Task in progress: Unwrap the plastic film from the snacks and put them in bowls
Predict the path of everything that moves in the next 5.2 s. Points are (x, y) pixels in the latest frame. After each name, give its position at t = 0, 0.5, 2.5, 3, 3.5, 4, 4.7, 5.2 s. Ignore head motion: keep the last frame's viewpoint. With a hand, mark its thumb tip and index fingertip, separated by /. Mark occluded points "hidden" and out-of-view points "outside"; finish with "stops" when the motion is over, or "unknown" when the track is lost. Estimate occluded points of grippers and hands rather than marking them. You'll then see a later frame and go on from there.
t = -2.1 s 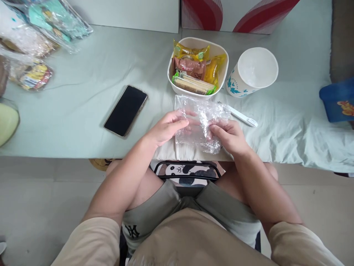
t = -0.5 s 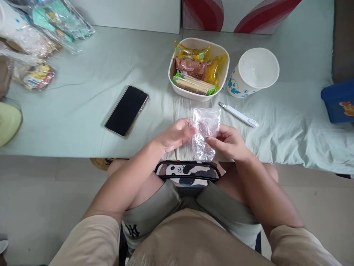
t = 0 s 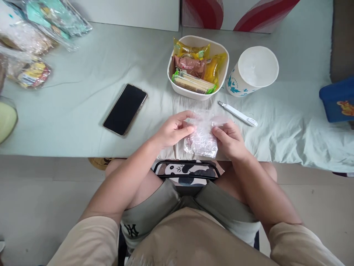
small clear plastic film: (201, 136) (200, 130) hidden (247, 79) stops
mint-green snack packets: (59, 18) (59, 18) (59, 18) (59, 18) (59, 18) (59, 18) (68, 27) (160, 130)
large clear plastic film: (62, 23) (62, 23) (62, 23) (62, 23) (62, 23) (62, 23) (73, 29) (165, 137)
left hand: (200, 130)/(199, 124) (199, 136)/(198, 127) (188, 123)/(190, 123) (183, 122)/(186, 124) (167, 107)/(170, 113) (84, 56)/(65, 31) (81, 45)/(64, 27) (150, 129)/(155, 119)
right hand: (212, 128)/(208, 125) (205, 131)/(212, 131) (235, 67)/(250, 83) unknown

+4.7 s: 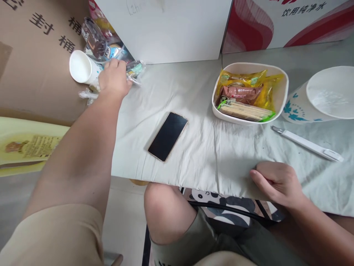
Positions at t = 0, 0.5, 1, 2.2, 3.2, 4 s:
black smartphone: (168, 136) (168, 136) (168, 136) (182, 123) (182, 104) (184, 103)
mint-green snack packets: (132, 70) (243, 191) (265, 157) (257, 160) stops
large clear plastic film: (135, 71) (251, 203) (267, 161) (259, 162) stops
left hand: (138, 81)/(130, 71) (205, 164)/(208, 151) (242, 156)/(238, 143) (195, 127)/(183, 109) (182, 120)/(163, 101) (189, 126)/(187, 121)
right hand: (252, 169)/(276, 190) (251, 167)/(266, 180) (256, 167)/(268, 133) (249, 162)/(261, 142) stops

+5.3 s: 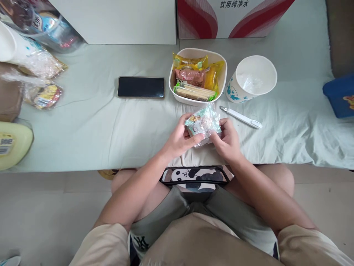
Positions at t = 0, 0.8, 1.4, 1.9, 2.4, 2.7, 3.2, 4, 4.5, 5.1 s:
mint-green snack packets: (202, 124) (198, 124) (191, 123) (195, 128) (196, 126) (195, 124) (173, 112) (187, 126) (194, 134) (194, 126)
large clear plastic film: (204, 127) (199, 127) (193, 126) (196, 129) (197, 128) (197, 127) (175, 115) (182, 125) (186, 131) (188, 126)
white utility knife: (241, 117) (241, 117) (230, 121) (211, 142) (208, 136) (205, 136) (204, 139) (230, 120) (234, 121) (234, 121)
left hand: (204, 134)/(196, 116) (201, 133)/(190, 113) (194, 132)/(182, 112) (196, 138)/(185, 120) (200, 136)/(187, 115) (199, 136)/(187, 114) (173, 125)/(161, 107) unknown
right hand: (208, 131)/(215, 130) (214, 130)/(217, 127) (235, 127)/(233, 122) (212, 152)/(208, 150) (209, 146)/(206, 146) (205, 144)/(202, 143) (209, 147)/(207, 152) (236, 126)/(228, 116) (220, 140)/(211, 136) (222, 134)/(217, 130)

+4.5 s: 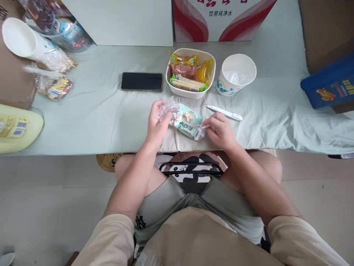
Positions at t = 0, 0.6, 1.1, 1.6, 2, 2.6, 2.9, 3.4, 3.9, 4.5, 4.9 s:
mint-green snack packets: (187, 121) (186, 113) (184, 120) (184, 120) (192, 120) (202, 119) (201, 122) (205, 88) (208, 55) (210, 62) (210, 62)
large clear plastic film: (180, 118) (181, 113) (182, 128) (182, 132) (178, 133) (180, 131) (178, 131) (187, 128) (189, 127) (184, 128) (185, 128)
left hand: (171, 112)/(167, 106) (163, 111)/(162, 111) (150, 115)/(155, 115) (166, 118)/(161, 116) (174, 120)/(172, 123) (168, 114)/(167, 117) (156, 109)/(152, 116) (157, 109)/(154, 113) (158, 110)/(160, 110) (157, 111)/(156, 113) (160, 112)/(153, 119)
right hand: (210, 126)/(202, 123) (211, 121)/(207, 117) (213, 128)/(206, 125) (201, 131)/(195, 128) (195, 134)/(190, 118) (202, 129)/(199, 113) (204, 131)/(199, 118) unknown

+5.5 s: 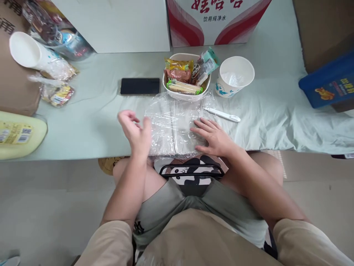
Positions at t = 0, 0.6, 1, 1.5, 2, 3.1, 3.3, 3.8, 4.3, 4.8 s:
large clear plastic film: (176, 126) (176, 126) (189, 125) (190, 118) (196, 120) (188, 127) (189, 127) (189, 129) (188, 135) (187, 150)
left hand: (151, 121)/(143, 121) (176, 141)/(182, 140) (171, 145)/(175, 147) (157, 129)/(158, 128) (168, 134)/(169, 136) (155, 128)/(154, 130) (156, 132)/(155, 133) (160, 132)/(155, 123) (164, 134)/(167, 123) (173, 142)/(176, 134)
right hand: (195, 148)/(189, 130) (200, 149)/(194, 144) (223, 123)/(222, 123) (230, 115)/(230, 119) (242, 102)/(241, 110) (224, 115)/(226, 107) (224, 114)/(226, 107) (222, 118)/(225, 108) (218, 142)/(207, 123) (196, 144)/(192, 138)

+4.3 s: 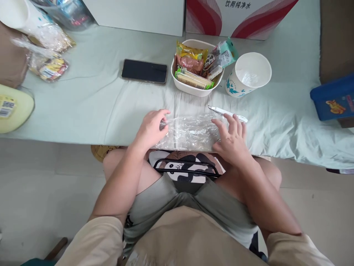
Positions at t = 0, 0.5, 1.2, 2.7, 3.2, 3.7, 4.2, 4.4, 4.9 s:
large clear plastic film: (189, 131) (186, 146) (196, 132) (194, 132) (194, 134) (193, 132) (193, 132) (193, 132) (199, 126)
left hand: (165, 127)/(170, 116) (175, 137)/(179, 129) (177, 121)/(172, 113) (153, 103)/(152, 111) (163, 105)/(164, 111) (160, 107)/(161, 115) (166, 119)/(167, 113) (162, 115)/(164, 116) (159, 102)/(168, 103)
right hand: (220, 142)/(212, 121) (198, 141)/(194, 135) (199, 132)/(203, 133) (199, 133)/(204, 135) (198, 136)/(203, 136) (198, 136)/(202, 137) (198, 136)/(202, 136) (198, 136)/(202, 136) (205, 121)/(209, 124)

